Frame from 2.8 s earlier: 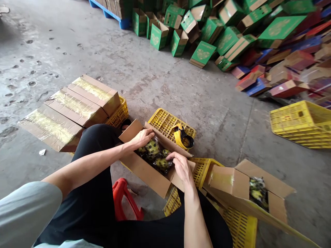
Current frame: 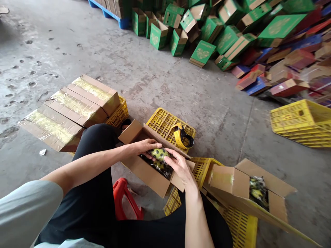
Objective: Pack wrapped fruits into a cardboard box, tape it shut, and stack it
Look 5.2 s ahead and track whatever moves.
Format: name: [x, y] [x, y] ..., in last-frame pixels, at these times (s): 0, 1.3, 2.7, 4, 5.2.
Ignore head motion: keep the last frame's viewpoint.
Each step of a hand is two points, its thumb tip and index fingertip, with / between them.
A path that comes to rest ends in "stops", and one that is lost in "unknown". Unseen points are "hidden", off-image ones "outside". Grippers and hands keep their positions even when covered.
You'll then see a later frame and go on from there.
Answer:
left hand: [164, 145]/[162, 148] [151, 144]/[149, 144] [163, 133]/[163, 141] [163, 138]/[165, 145] [164, 151]/[166, 148]
right hand: [165, 156]/[163, 148] [168, 153]/[169, 148] [162, 155]/[161, 151] [168, 152]/[166, 147] [171, 151]/[167, 148]

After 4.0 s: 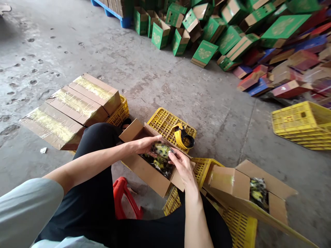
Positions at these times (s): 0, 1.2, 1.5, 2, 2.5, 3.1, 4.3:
plastic-wrapped green fruit: [162, 151] [161, 155] [164, 154] [161, 156] [163, 155] [162, 158] [160, 151]
left hand: [164, 137]/[166, 145] [164, 151]/[167, 148] [165, 148]/[167, 146] [165, 151]/[167, 150] [165, 148]/[166, 149] [164, 152]/[168, 144] [164, 143]/[160, 144]
right hand: [169, 152]/[167, 147] [172, 151]/[168, 147] [173, 151]/[170, 148] [171, 151]/[168, 148] [173, 151]/[170, 148] [172, 151]/[169, 146] [163, 157]/[161, 147]

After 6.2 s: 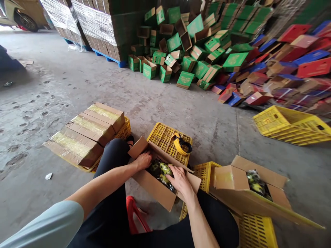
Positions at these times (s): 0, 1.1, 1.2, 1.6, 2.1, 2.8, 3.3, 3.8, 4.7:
plastic-wrapped green fruit: [165, 169] [168, 176] [168, 177] [170, 180] [170, 180] [170, 180] hidden hidden hidden
plastic-wrapped green fruit: [155, 167] [156, 167] [156, 167] [153, 162] [153, 175] [153, 169] [157, 167] [154, 171] [156, 171]
left hand: [151, 163]/[151, 160] [152, 174]/[156, 162] [152, 175]/[156, 163] [155, 168]/[152, 160] [151, 162]/[148, 170] [147, 159]/[146, 167] [150, 165]/[152, 166] [148, 161]/[150, 157] [151, 167]/[154, 165]
right hand: [168, 174]/[168, 165] [170, 179]/[170, 169] [171, 179]/[171, 168] [166, 178]/[167, 167] [161, 172]/[158, 180] [163, 170]/[158, 173] [163, 173]/[163, 170] [163, 175]/[161, 177] [162, 171]/[161, 164]

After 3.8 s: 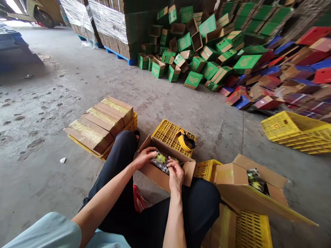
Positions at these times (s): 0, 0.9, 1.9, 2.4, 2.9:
left hand: [156, 151]/[157, 149] [159, 156]/[161, 156] [158, 155]/[159, 149] stops
right hand: [169, 164]/[167, 167] [169, 161]/[168, 155] [174, 161]/[173, 154] [171, 161]/[172, 158] unknown

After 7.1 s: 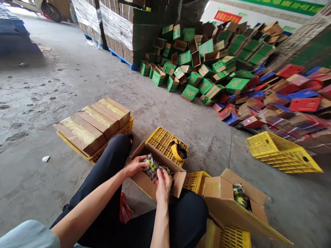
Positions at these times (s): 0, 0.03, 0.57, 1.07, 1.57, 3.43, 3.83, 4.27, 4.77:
plastic-wrapped green fruit: hidden hidden hidden hidden [165, 175] [157, 166] [155, 169] [157, 171] [158, 171]
plastic-wrapped green fruit: [152, 167] [151, 167] [151, 167] [158, 166] [147, 160] [146, 153] stops
left hand: [150, 163]/[153, 160] [150, 162]/[152, 161] [149, 157]/[149, 163] [141, 150]/[145, 148] [145, 156]/[150, 154] [151, 160]/[151, 162] [152, 165]/[155, 164] [152, 165]/[153, 165] [151, 160]/[154, 161]
right hand: [159, 169]/[159, 166] [159, 169]/[159, 167] [160, 169]/[160, 168] [165, 169]/[162, 169] [147, 166]/[147, 158] [162, 169]/[160, 169] [161, 170]/[161, 165] [164, 171]/[165, 172] [168, 171]/[167, 171]

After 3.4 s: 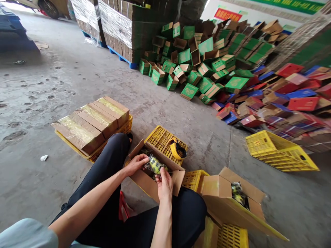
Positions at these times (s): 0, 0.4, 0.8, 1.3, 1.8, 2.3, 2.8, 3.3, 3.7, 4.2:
plastic-wrapped green fruit: [156, 165] [154, 168] [156, 169] [157, 170] [150, 163] [149, 168] [155, 166] [154, 166] [156, 170] [155, 169]
left hand: [150, 158]/[150, 161] [151, 163]/[154, 163] [151, 163]/[152, 164] [150, 159]/[153, 159] [149, 159]/[153, 159] [150, 163]/[152, 163] [150, 172]/[153, 162] [149, 164]/[152, 162] [151, 164]/[153, 160] [150, 161]/[148, 164]
right hand: [161, 168]/[159, 168] [160, 169]/[160, 164] [164, 169]/[164, 170] [167, 170]/[166, 170] [144, 170]/[142, 169] [160, 167]/[161, 162] [164, 169]/[165, 165] [162, 170]/[163, 164] [166, 169]/[164, 170] [163, 169]/[161, 167]

